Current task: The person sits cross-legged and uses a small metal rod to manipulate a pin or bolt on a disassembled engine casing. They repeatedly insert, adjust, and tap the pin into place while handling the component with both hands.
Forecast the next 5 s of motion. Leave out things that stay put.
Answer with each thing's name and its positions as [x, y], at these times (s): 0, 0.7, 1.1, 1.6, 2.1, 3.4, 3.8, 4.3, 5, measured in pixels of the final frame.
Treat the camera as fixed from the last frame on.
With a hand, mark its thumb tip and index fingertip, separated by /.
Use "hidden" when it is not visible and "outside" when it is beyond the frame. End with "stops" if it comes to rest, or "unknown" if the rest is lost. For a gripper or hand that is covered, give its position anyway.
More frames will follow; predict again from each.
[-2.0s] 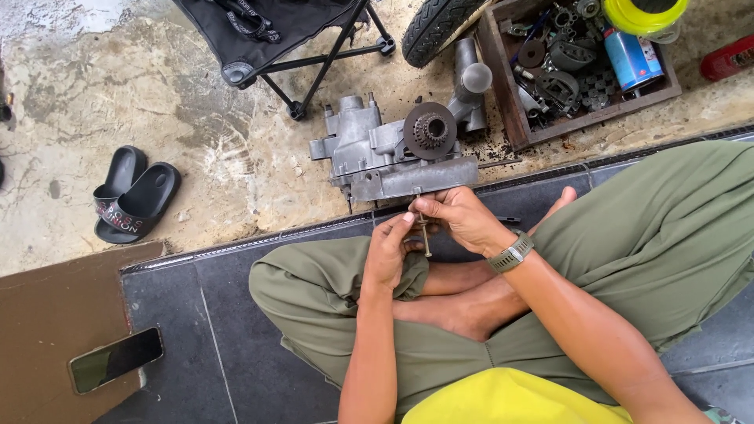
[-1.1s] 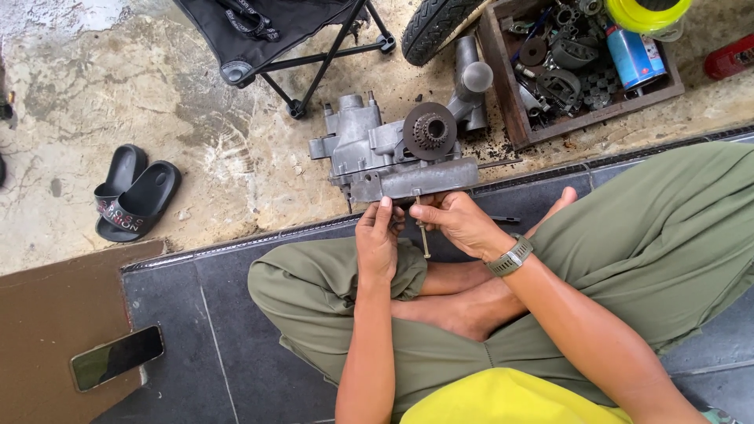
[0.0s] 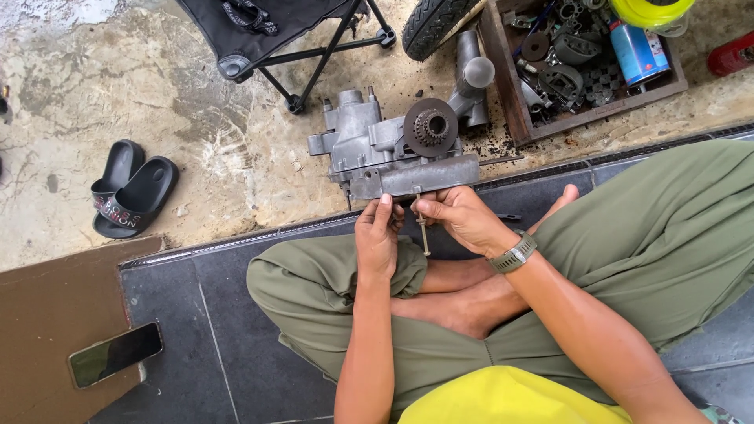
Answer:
left hand: [386, 196]/[396, 205] [386, 196]/[396, 205] [385, 197]/[395, 205] [386, 197]/[396, 206] [386, 196]/[396, 205] [385, 196]/[395, 206] [399, 199]/[408, 207] [402, 199]/[411, 211] [424, 200]/[431, 199]
right hand: [416, 202]/[416, 206] [416, 202]/[415, 209] [414, 203]/[412, 207] [416, 200]/[413, 208] [416, 200]/[414, 207] [415, 201]/[414, 207] [416, 199]/[410, 204] [415, 204]/[418, 208] [426, 227]/[423, 216]

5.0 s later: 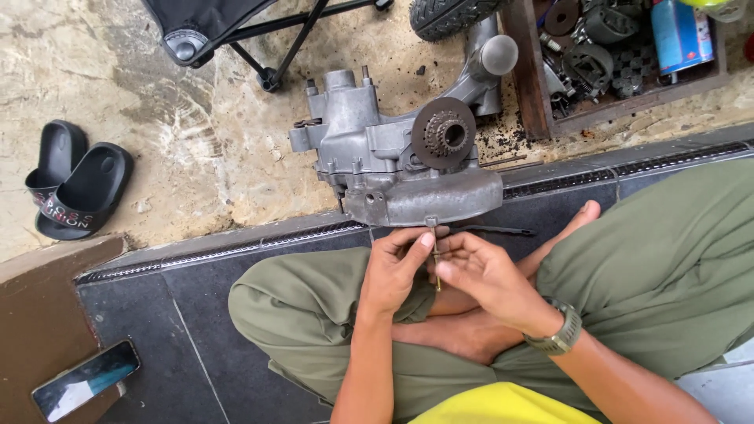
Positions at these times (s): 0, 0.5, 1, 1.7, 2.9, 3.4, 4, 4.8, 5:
dark metal rod: [492, 230] [492, 230] [492, 230] [492, 230] [492, 230] [492, 230] [494, 224] [497, 210] [514, 191]
right hand: [438, 267]/[432, 249] [432, 280]/[433, 283] [437, 277]/[427, 284] [432, 282]/[436, 285] [428, 285]/[438, 281] [444, 273]/[446, 278] [511, 256]/[511, 248] [478, 212]/[502, 222] [499, 203]/[517, 210]

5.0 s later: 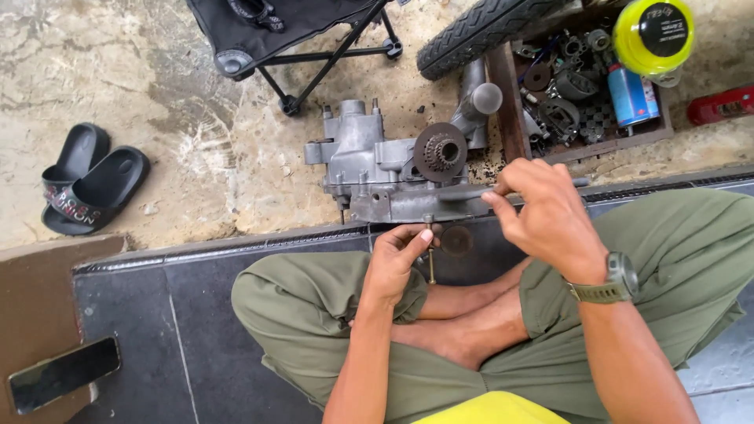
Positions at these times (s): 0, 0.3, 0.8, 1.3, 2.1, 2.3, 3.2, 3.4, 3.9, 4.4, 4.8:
dark metal rod: [501, 190] [491, 206] [485, 204] [533, 237] [514, 262] stops
right hand: [488, 200]/[503, 204] [468, 206]/[484, 210] [462, 214]/[478, 218] [518, 241]/[516, 231] [432, 267]/[434, 256] [425, 264]/[431, 261] [427, 257]/[425, 262] stops

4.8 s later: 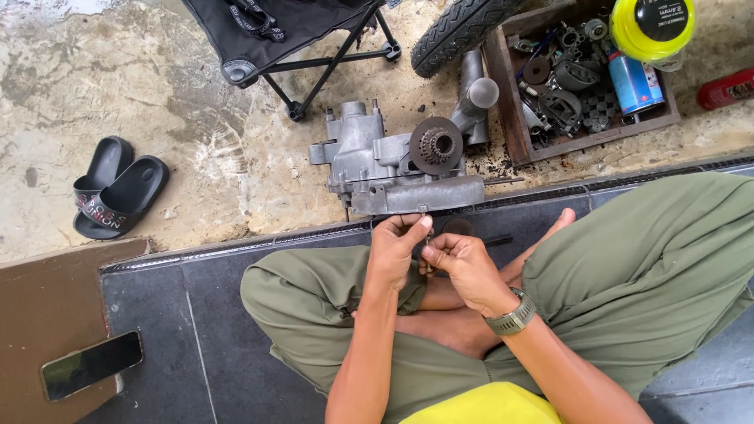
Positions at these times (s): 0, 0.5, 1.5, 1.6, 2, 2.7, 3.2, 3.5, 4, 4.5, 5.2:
silver piston: [482, 94] [482, 94] [482, 94] [482, 94] [482, 94] [484, 92] [515, 77] [553, 114] [546, 123] [558, 130] [558, 130]
left hand: [435, 221]/[432, 220] [424, 220]/[432, 218] [422, 222]/[431, 219] [424, 222]/[431, 221] [427, 219]/[435, 219] [413, 207]/[429, 219] [416, 207]/[430, 225] [418, 209]/[434, 219] [417, 209]/[431, 215] [388, 193]/[415, 202] [387, 191]/[405, 194]
right hand: [420, 247]/[422, 253] [419, 250]/[427, 248] [420, 243]/[427, 248] [421, 243]/[425, 247] [420, 247]/[424, 245] [488, 102]/[506, 78] [505, 93]/[518, 68] [549, 129]/[565, 103] [548, 122]/[568, 90] [470, 197]/[453, 207] [468, 175]/[461, 178]

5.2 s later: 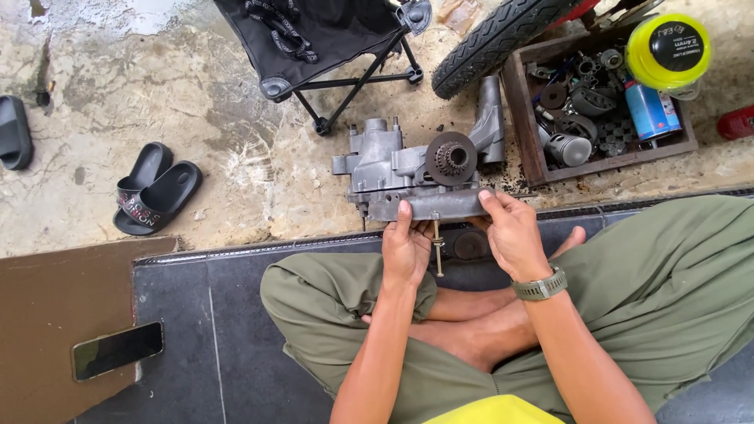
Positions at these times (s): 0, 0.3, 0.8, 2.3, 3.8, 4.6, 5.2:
left hand: [405, 200]/[421, 204] [405, 199]/[423, 203] [413, 202]/[434, 211] [439, 224]/[451, 223] [439, 226]/[446, 224] stops
right hand: [483, 189]/[475, 191] [484, 188]/[476, 188] [471, 223]/[476, 223] [438, 247]/[439, 251] [434, 248]/[439, 249] [434, 250]/[439, 248] [433, 247]/[434, 246]

